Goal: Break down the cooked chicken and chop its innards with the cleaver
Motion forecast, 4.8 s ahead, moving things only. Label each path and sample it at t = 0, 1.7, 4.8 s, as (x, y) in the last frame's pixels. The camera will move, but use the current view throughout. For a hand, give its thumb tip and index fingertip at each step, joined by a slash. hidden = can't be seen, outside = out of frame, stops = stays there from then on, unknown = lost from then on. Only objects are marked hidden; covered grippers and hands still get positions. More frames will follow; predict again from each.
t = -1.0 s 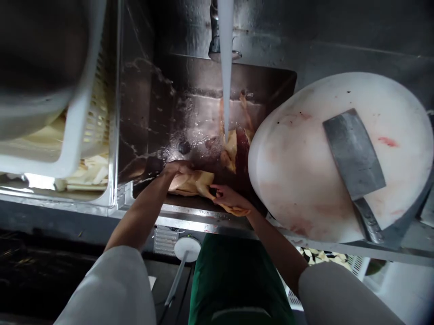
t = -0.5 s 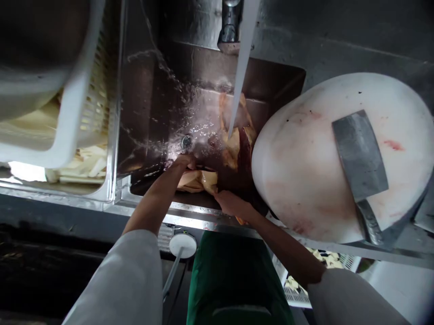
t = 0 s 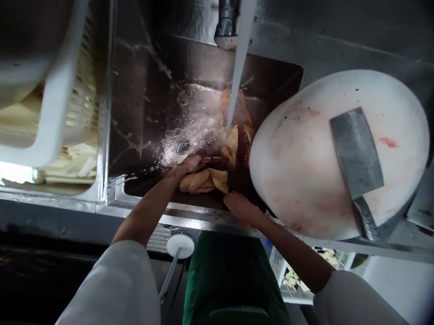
split chicken half with yellow skin: (204, 178) (197, 149) (204, 167)
left hand: (205, 164)/(206, 161) (188, 149)/(179, 138) unknown
right hand: (231, 203)/(227, 205) (212, 150)/(215, 149) (213, 171)/(215, 172)

